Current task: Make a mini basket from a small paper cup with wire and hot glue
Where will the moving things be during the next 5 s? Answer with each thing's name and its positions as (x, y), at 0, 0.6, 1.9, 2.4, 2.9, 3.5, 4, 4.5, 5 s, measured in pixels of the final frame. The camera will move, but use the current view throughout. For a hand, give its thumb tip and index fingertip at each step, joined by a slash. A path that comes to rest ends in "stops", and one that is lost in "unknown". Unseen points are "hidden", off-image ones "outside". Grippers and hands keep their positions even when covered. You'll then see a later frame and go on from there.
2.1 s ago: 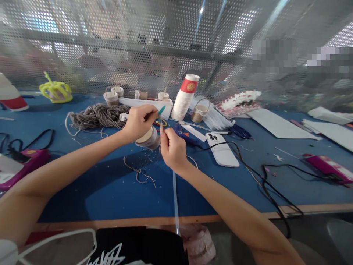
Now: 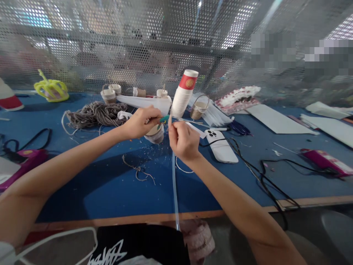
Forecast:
thin strand of jute twine: (169, 119) (163, 122) (160, 122) (161, 122) (162, 120) stops
left hand: (159, 118)/(157, 125) (163, 112)/(158, 120) (160, 109)/(158, 118) (153, 105)/(158, 109) (152, 104)/(156, 107) (158, 110)/(161, 112) (161, 114)/(162, 112) (160, 114)/(160, 119) (159, 113)/(159, 118)
right hand: (171, 126)/(168, 131) (166, 128)/(166, 134) (162, 133)/(159, 138) (166, 128)/(165, 128) (166, 126)/(162, 126) (167, 126)/(162, 124) (167, 126)/(161, 125) (166, 126)/(163, 125) (168, 123)/(166, 124)

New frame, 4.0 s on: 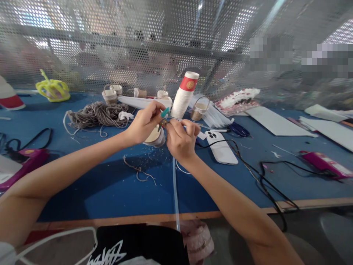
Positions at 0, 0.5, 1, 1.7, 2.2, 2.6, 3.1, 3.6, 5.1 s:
mini paper cup basket with wire handle: (155, 135) (153, 137) (153, 136) (155, 137) (154, 137) (138, 127) (134, 127) stops
blue hot glue gun: hidden hidden hidden hidden hidden (182, 131) (181, 132) (197, 119) (187, 123)
thin strand of jute twine: (165, 121) (165, 121) (165, 121) (175, 117) (170, 121) hidden hidden hidden hidden
left hand: (162, 115)/(164, 113) (162, 115)/(161, 120) (160, 114)/(160, 119) (169, 123)/(166, 127) (165, 118)/(162, 125) (153, 108)/(150, 113) (152, 112)/(148, 116) stops
right hand: (168, 127)/(162, 126) (167, 126)/(164, 126) (170, 124)/(168, 125) (177, 115)/(175, 119) (171, 119)/(170, 123) (185, 136)/(185, 127) (185, 139)/(184, 129) (184, 122)/(187, 122) (176, 130)/(182, 136)

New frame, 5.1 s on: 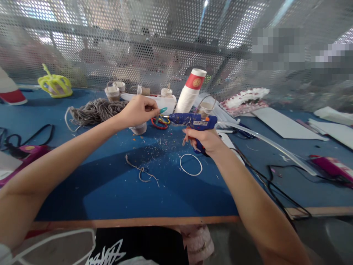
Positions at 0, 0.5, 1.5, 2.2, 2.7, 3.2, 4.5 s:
blue hot glue gun: (195, 123) (195, 123) (195, 123) (195, 123) (195, 123) (196, 123) (188, 135)
right hand: (182, 130)/(188, 136) (182, 131)/(189, 137) (183, 133)/(190, 137) (183, 134)/(190, 138) (183, 133)/(190, 138) (182, 131)/(189, 137) (189, 141)/(193, 126)

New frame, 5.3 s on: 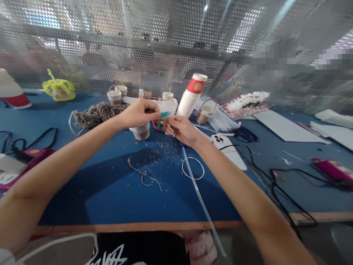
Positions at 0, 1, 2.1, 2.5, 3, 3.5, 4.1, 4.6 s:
thin strand of jute twine: (164, 121) (160, 119) (172, 116) (168, 114) (162, 117) (167, 122) (174, 119) (165, 117)
left hand: (163, 116)/(158, 121) (161, 103)/(154, 114) (159, 106)/(152, 117) (163, 106)/(154, 117) (158, 102)/(153, 113) (158, 105)/(155, 114) (159, 106)/(156, 116) (158, 101)/(153, 113)
right hand: (165, 115)/(170, 128) (161, 116)/(162, 133) (176, 111)/(179, 122) (170, 111)/(172, 124) (162, 115)/(165, 130) (171, 118)/(168, 133) (178, 108)/(178, 122) (170, 114)/(169, 130)

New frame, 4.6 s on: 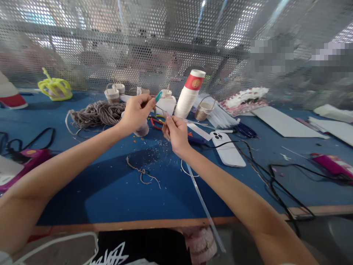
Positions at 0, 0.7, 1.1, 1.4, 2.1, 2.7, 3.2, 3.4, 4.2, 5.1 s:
thin strand of jute twine: (163, 114) (172, 115) (170, 113) (164, 115) (173, 116) (164, 118) (165, 122) (164, 123) (172, 116) (163, 120)
left hand: (156, 98)/(151, 110) (157, 100)/(151, 112) (161, 98)/(152, 113) (159, 96)/(151, 110) (159, 104)/(153, 115) (160, 99)/(153, 112) (157, 103)/(152, 113) (158, 105)/(152, 116) (167, 111)/(155, 121) (163, 101)/(154, 114)
right hand: (168, 111)/(167, 127) (178, 104)/(176, 120) (175, 104)/(175, 121) (168, 113)/(167, 128) (178, 105)/(177, 120) (168, 114)/(167, 128) (167, 120)/(167, 131) (167, 118)/(168, 129) (173, 107)/(175, 119) (165, 123)/(164, 136)

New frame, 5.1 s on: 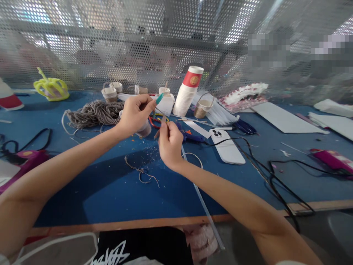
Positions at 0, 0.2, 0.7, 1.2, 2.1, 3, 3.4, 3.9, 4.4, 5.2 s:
thin strand of jute twine: (161, 118) (154, 120) (172, 111) (165, 110) (159, 119) (168, 109) (162, 110) (166, 117) (170, 115) (169, 114)
left hand: (160, 98)/(151, 112) (160, 97)/(150, 111) (156, 95)/(148, 110) (154, 97)/(149, 110) (155, 96)/(149, 110) (163, 98)/(152, 114) (165, 97)/(153, 114) (158, 99)/(152, 113) (158, 102)/(155, 116) (153, 98)/(153, 113)
right hand: (163, 121)/(162, 134) (155, 131)/(157, 140) (186, 101)/(183, 109) (169, 112)/(164, 103) (159, 120)/(169, 124) (171, 105)/(176, 117) (166, 108)/(166, 120) (169, 109)/(167, 126) (172, 114)/(166, 127) (168, 118)/(164, 125)

